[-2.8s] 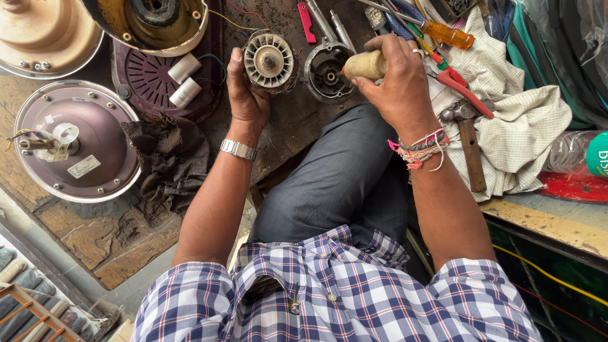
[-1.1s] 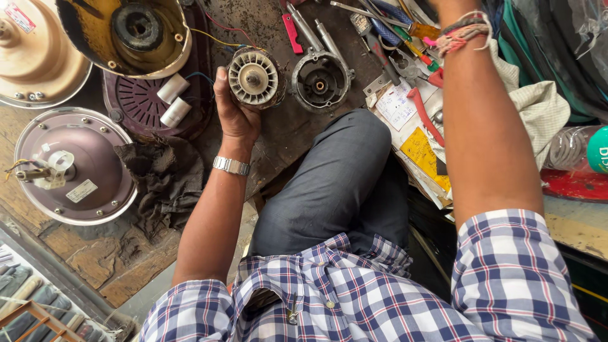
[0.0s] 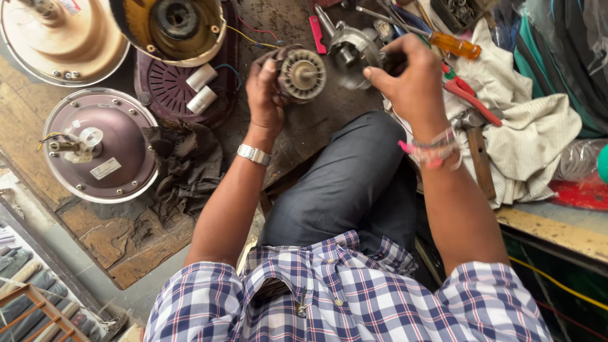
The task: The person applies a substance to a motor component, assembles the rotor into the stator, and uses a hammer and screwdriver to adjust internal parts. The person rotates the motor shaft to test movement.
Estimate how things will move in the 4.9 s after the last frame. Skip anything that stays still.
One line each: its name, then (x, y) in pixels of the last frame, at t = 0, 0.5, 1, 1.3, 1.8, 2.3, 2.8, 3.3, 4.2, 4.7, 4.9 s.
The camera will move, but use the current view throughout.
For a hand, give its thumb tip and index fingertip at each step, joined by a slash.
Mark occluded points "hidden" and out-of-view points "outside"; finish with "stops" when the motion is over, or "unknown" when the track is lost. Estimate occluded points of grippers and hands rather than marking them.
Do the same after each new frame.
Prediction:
round grey metal motor end cover: (355, 57) (323, 76) (321, 79) (332, 76) (326, 75) (325, 76) (319, 75) (315, 78) (313, 80) (315, 72) (313, 61)
left hand: (267, 64)/(275, 53) (277, 67)/(276, 55) (278, 69)/(276, 54) (282, 67)/(279, 54) (281, 67)/(279, 54) (279, 68)/(277, 55) (278, 68)/(276, 54) (275, 72)/(275, 55) (275, 73)/(275, 54) (276, 64)/(275, 51) (272, 59)/(284, 51)
right hand: (366, 71)/(384, 55) (312, 116)/(315, 114) (312, 117)/(318, 121) (318, 113)/(327, 116) (309, 113)/(315, 117) (312, 121)/(307, 115) (331, 112)/(355, 43) (318, 111)/(334, 56) (317, 116)/(324, 52) (319, 104)/(330, 40) (313, 91)/(324, 26)

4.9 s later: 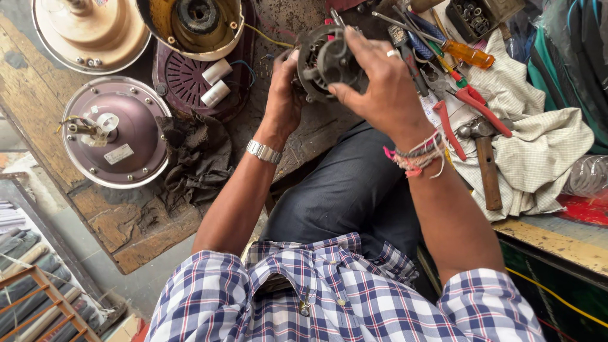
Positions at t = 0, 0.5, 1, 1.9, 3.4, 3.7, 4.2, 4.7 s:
electric motor body with rotor and wires: (310, 66) (307, 65) (329, 46) (322, 50) (309, 54) (312, 55) (301, 60) (307, 63)
round grey metal motor end cover: (333, 62) (314, 48) (336, 38) (323, 37) (311, 42) (314, 45) (297, 37) (309, 44)
ball-peen hammer with wooden handle: (485, 155) (485, 155) (485, 155) (517, 146) (371, 18) (386, 30) (392, 51) (381, 43)
left hand: (292, 57)/(302, 50) (285, 83)/(271, 72) (332, 66)/(326, 8) (343, 56)/(305, 1) (334, 62)/(296, 18) (330, 68)/(306, 21) (304, 59)/(288, 12) (315, 76)/(306, 13)
right hand: (331, 91)/(348, 27) (313, 69)/(326, 7) (329, 71)/(352, 4) (510, 168)/(528, 150) (391, 61)/(396, 25) (401, 71)/(409, 36) (398, 88)/(409, 58) (388, 80)/(400, 49)

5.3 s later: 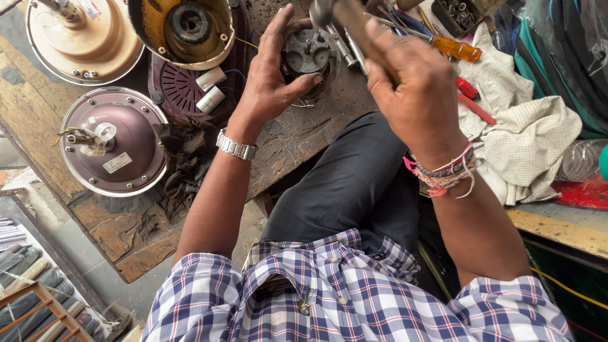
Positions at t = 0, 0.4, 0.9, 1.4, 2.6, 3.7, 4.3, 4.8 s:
round grey metal motor end cover: (306, 50) (305, 49) (296, 40) (291, 41) (302, 52) (315, 52) (311, 49) (310, 50)
ball-peen hammer with wooden handle: (354, 26) (356, 33) (389, 58) (361, 82) (335, 60) (362, 22) (391, 51) (323, 22)
left hand: (320, 82)/(287, 7) (319, 77)/(293, 8) (306, 66)/outside (302, 64)/(274, 2) (324, 77)/(271, 1) (337, 87)/(259, 12) (331, 79)/(262, 1) (336, 81)/(251, 8)
right hand: (367, 64)/(372, 26) (371, 68)/(376, 31) (388, 90)/(399, 65) (361, 107)/(367, 85) (360, 102)/(355, 66) (372, 52)/(379, 18) (392, 101)/(405, 72) (342, 65)/(343, 25)

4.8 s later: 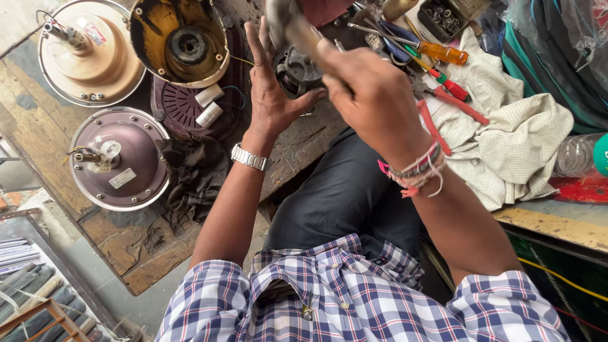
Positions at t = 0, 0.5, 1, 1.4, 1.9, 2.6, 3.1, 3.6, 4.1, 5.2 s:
electric motor body with rotor and wires: (298, 76) (297, 77) (294, 75) (300, 74) (299, 73) (310, 68) (310, 91) (316, 93) (295, 73) (291, 80)
round grey metal motor end cover: (301, 65) (299, 65) (294, 62) (302, 61) (299, 61) (316, 58) (336, 91) (344, 96) (321, 89) (314, 95)
ball-peen hammer with wooden handle: (306, 40) (356, 45) (336, 82) (349, 44) (317, 41) (484, 115) (481, 120) stops
left hand: (328, 91)/(244, 30) (322, 87)/(239, 29) (322, 90)/(244, 28) (324, 91)/(247, 26) (327, 92)/(247, 30) (332, 96)/(268, 25) (303, 125)/(269, 102) (297, 91)/(327, 92) (305, 83)/(271, 50) (299, 88)/(270, 57)
right hand: (329, 77)/(327, 41) (373, 79)/(380, 49) (357, 115)/(359, 85) (363, 72)/(370, 38) (341, 75)/(344, 44) (469, 120)/(486, 97) (325, 114)/(338, 66) (333, 119)/(344, 73) (308, 119)/(339, 54) (294, 122)/(320, 63)

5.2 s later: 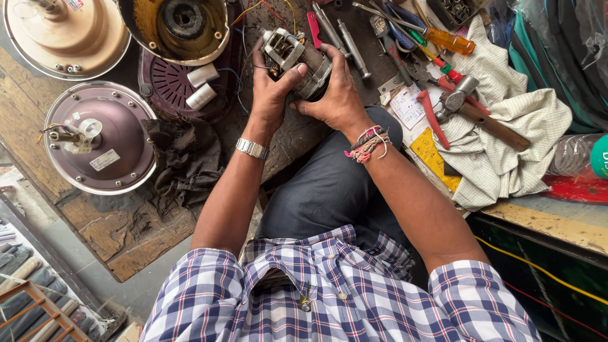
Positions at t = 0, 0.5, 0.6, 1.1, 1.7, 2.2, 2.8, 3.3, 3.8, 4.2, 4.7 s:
electric motor body with rotor and wires: (293, 61) (293, 61) (294, 60) (296, 60) (291, 59) (277, 16) (304, 20) (293, 53) stops
round grey metal motor end cover: (315, 79) (316, 80) (318, 79) (319, 78) (323, 73) (309, 16) (319, 46) (318, 75) stops
left hand: (301, 70)/(271, 34) (284, 57)/(271, 34) (285, 58)/(270, 35) (290, 62)/(271, 33) (305, 78)/(271, 36) outside (290, 28)/outside (295, 65)/(278, 31) (295, 69)/(274, 36) (294, 67)/(273, 36) (290, 69)/(268, 38)
right hand: (293, 106)/(325, 44) (291, 108)/(324, 45) (292, 107)/(325, 44) (294, 108)/(325, 41) (304, 102)/(345, 29) (351, 53)/(369, 31) (359, 50)/(367, 34) (360, 54)/(365, 42) (398, 45)/(402, 41) (387, 50)/(395, 42) (380, 49)/(385, 47)

